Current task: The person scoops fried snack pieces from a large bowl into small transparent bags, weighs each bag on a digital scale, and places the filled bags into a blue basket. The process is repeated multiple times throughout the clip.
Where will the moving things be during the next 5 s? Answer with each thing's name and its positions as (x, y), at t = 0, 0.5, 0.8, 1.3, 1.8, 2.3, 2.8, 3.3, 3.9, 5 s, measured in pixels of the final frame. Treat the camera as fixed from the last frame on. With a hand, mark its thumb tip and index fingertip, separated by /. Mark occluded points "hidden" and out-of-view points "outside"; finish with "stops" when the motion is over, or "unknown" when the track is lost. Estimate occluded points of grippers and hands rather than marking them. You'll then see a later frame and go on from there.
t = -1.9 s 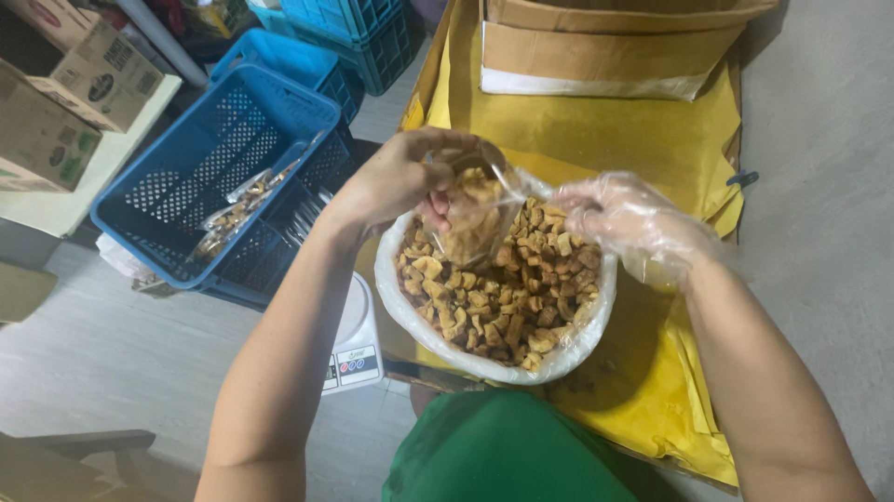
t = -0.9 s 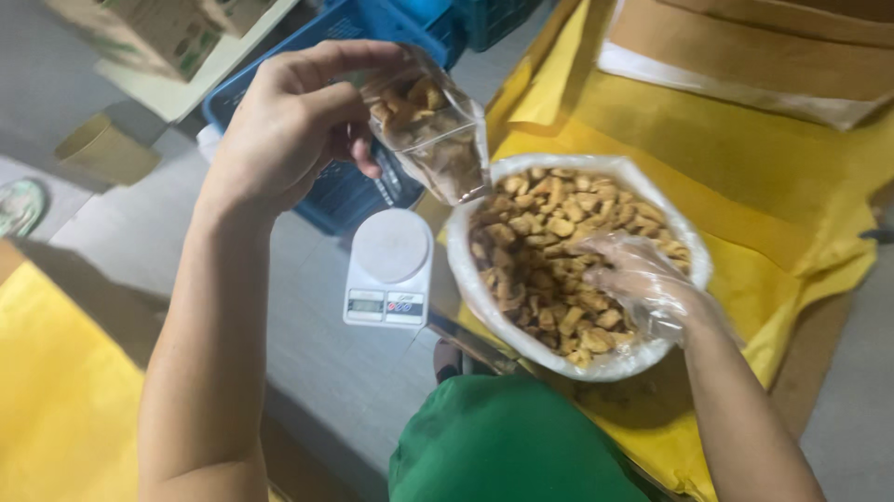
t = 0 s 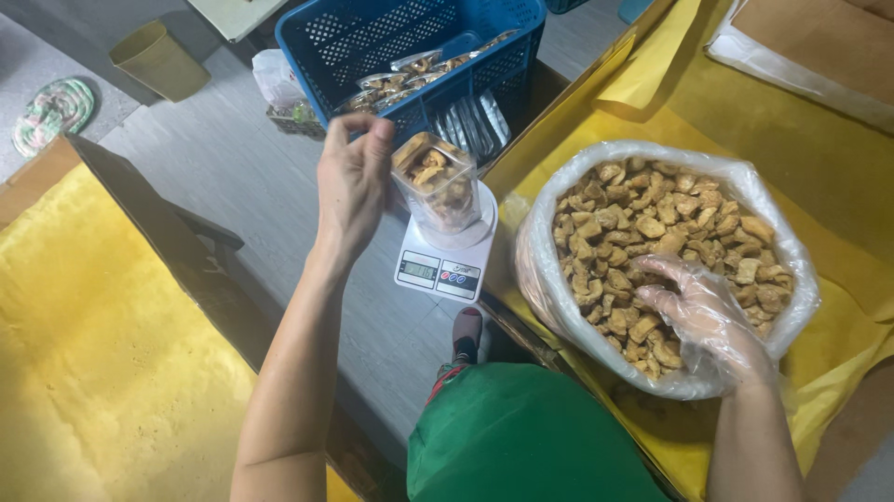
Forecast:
clear snack pouch with silver back: (439, 185) (439, 185) (439, 185) (439, 185) (439, 185) (439, 185) (495, 93) (764, 93) (769, 141) (655, 380)
left hand: (397, 138)/(388, 133) (368, 189)/(312, 131) (336, 270)/(291, 262) (370, 384)/(347, 388) (354, 329)/(335, 321) (415, 219)/(397, 157) (461, 38)/(453, 26) (808, 38)/outside (783, 89)/(763, 73) (684, 310)/(681, 296)
right hand: (638, 294)/(637, 264) (645, 273)/(637, 252) (603, 254)/(598, 243) (630, 232)/(615, 215) (456, 159)/(436, 157) (527, 162)/(505, 148) (607, 219)/(593, 211) (735, 215)/(712, 200) (756, 241)/(728, 218) (720, 315)/(716, 281)

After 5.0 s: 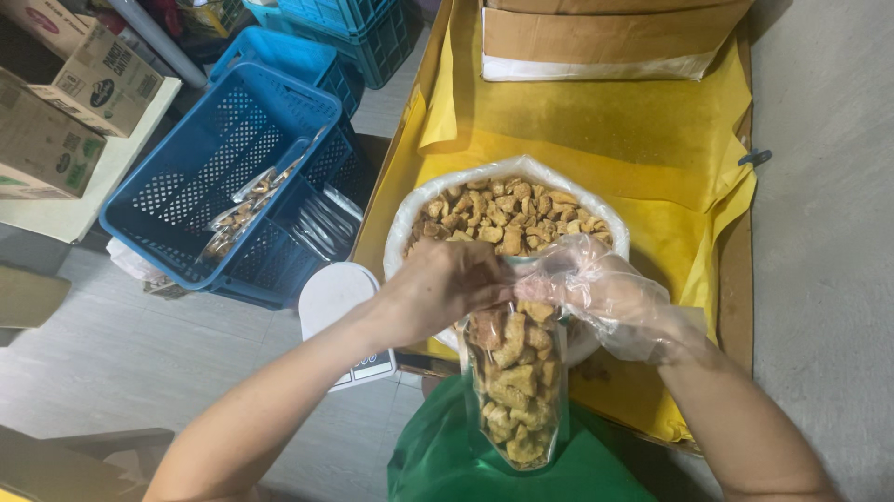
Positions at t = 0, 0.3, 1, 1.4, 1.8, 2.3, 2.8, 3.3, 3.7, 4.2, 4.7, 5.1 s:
clear snack pouch with silver back: (515, 363) (514, 361) (503, 374) (510, 371) (473, 391) (256, 193) (315, 188) (310, 183) (317, 173) (317, 173) hidden hidden
clear snack pouch with silver back: hidden hidden hidden hidden hidden hidden hidden hidden hidden (309, 275) (393, 217) (465, 188)
left hand: (505, 298)/(503, 286) (500, 283)/(498, 254) (513, 290)/(506, 278) (445, 314)/(440, 305) (424, 326)/(439, 299) (225, 183)/(233, 155) (305, 184)/(303, 168) (291, 187)/(292, 193) (334, 282)/(330, 279) (304, 274)/(311, 273) (468, 257)/(456, 257) (513, 256)/(519, 242)
right hand: (531, 288)/(535, 256) (541, 278)/(529, 270) (519, 276)/(515, 277) (524, 283)/(514, 288) (446, 297)/(440, 289) (252, 160)/(242, 153) (328, 179)/(330, 171) (322, 179)/(327, 172) (334, 238)/(341, 231) (325, 236)/(331, 227) (460, 244)/(454, 254) (524, 240)/(517, 255)

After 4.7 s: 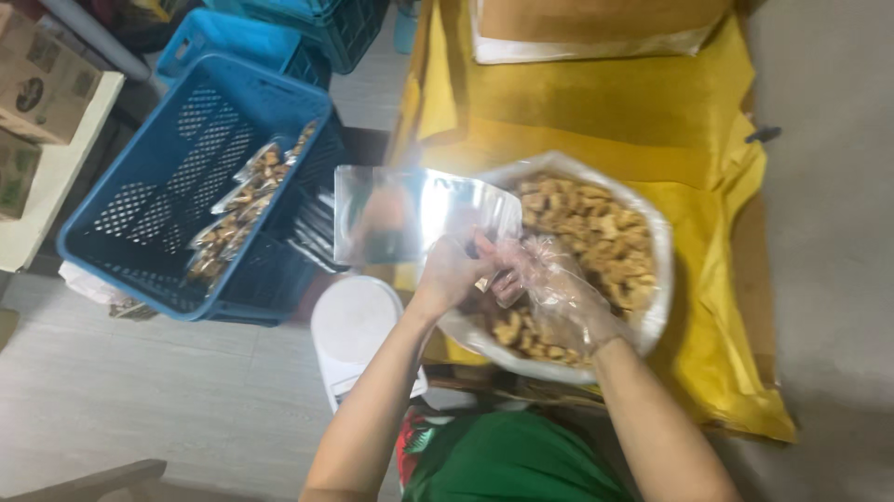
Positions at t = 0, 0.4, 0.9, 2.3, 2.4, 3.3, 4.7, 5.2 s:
clear snack pouch with silver back: (423, 218) (493, 182) (480, 158) (574, 198) (574, 199) (573, 206) (608, 186) (571, 170)
left hand: (502, 255)/(489, 255) (547, 251)/(552, 236) (498, 237)/(500, 182) (467, 193)/(470, 170) (476, 198)/(476, 167) (505, 191)/(471, 180) (486, 200)/(489, 202) (531, 167)/(554, 149)
right hand: (500, 244)/(490, 253) (554, 232)/(545, 247) (541, 196)/(545, 202) (685, 208)/(657, 195) (684, 209)/(653, 201) (651, 227)/(645, 219) (751, 162)/(709, 169) (578, 153)/(564, 140)

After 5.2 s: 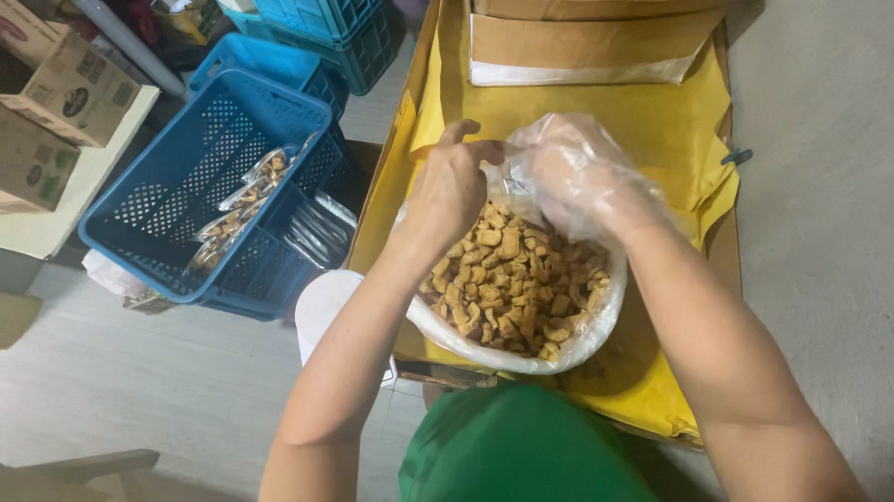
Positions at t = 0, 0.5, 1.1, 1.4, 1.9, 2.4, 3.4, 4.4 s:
clear snack pouch with silver back: (514, 179) (393, 143) (371, 137) (385, 118) (419, 120) (426, 137) (476, 197) (527, 223)
handful of fried snack pieces: hidden hidden hidden hidden hidden hidden (565, 211) (560, 147)
left hand: (478, 175)/(499, 160) (348, 171)/(371, 116) (334, 154)/(350, 103) (342, 135)/(363, 81) (376, 126)/(400, 77) (384, 143)/(406, 98) (458, 202)/(466, 152) (553, 169)/(553, 153)
right hand: (518, 163)/(509, 152) (443, 222)/(438, 196) (452, 222)/(444, 211) (423, 267)/(431, 221) (462, 243)/(462, 213) (490, 295)/(462, 254) (562, 195)/(556, 170) (562, 78)/(585, 48)

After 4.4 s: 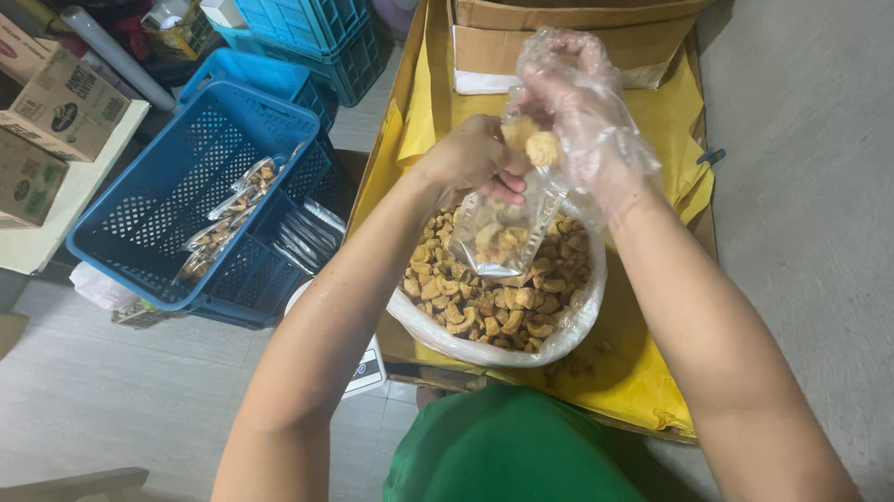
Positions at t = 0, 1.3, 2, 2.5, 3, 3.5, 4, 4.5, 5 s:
clear snack pouch with silver back: (503, 216) (420, 177) (478, 207) (499, 218) (502, 212) (452, 161) (441, 151) (441, 160) (478, 216)
handful of fried snack pieces: hidden (497, 274) (539, 127) (538, 118) (520, 160) hidden hidden hidden hidden
handful of fried snack pieces: hidden hidden hidden hidden hidden hidden hidden (488, 245) (552, 137)
left hand: (525, 164)/(527, 151) (393, 169)/(398, 117) (470, 195)/(478, 146) (516, 183)/(512, 146) (511, 166)/(515, 144) (448, 127)/(455, 98) (429, 124)/(435, 90) (418, 153)/(429, 104) (476, 197)/(485, 156)
right hand: (530, 75)/(553, 49) (499, 281)/(478, 257) (560, 112)/(537, 97) (558, 82)/(555, 69) (510, 106)/(529, 112) (500, 245)/(491, 234) (422, 302)/(405, 261) (475, 265)/(469, 245) (551, 113)/(532, 107)

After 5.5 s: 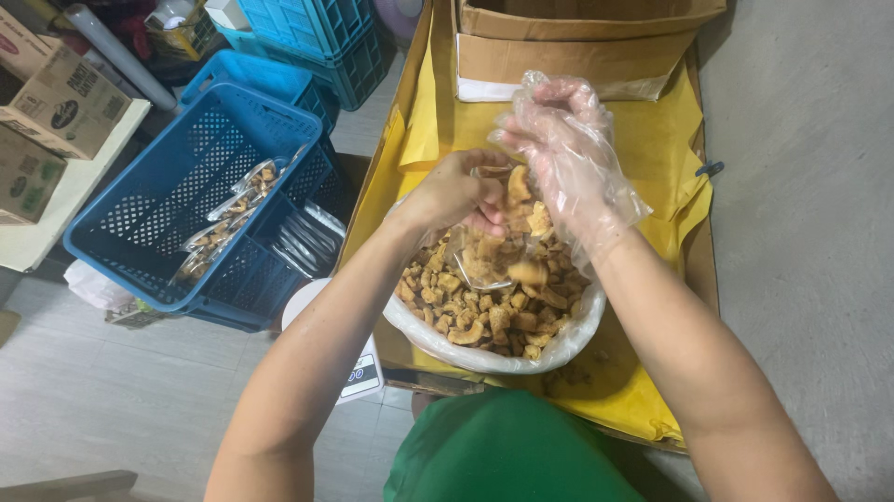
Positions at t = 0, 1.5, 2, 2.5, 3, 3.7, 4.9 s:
clear snack pouch with silver back: (494, 230) (485, 208) (474, 208) (448, 207) (279, 288) (256, 302) (256, 302)
left hand: (496, 197)/(503, 163) (468, 180)/(483, 149) (467, 182)/(480, 153) (420, 186)/(440, 147) (242, 286)/(241, 246) (200, 303)/(232, 315) (277, 267)/(265, 267)
right hand: (527, 108)/(539, 96) (484, 162)/(475, 129) (515, 102)/(513, 74) (508, 195)/(507, 167) (467, 276)/(458, 251) (480, 284)/(473, 262) (490, 282)/(489, 258)

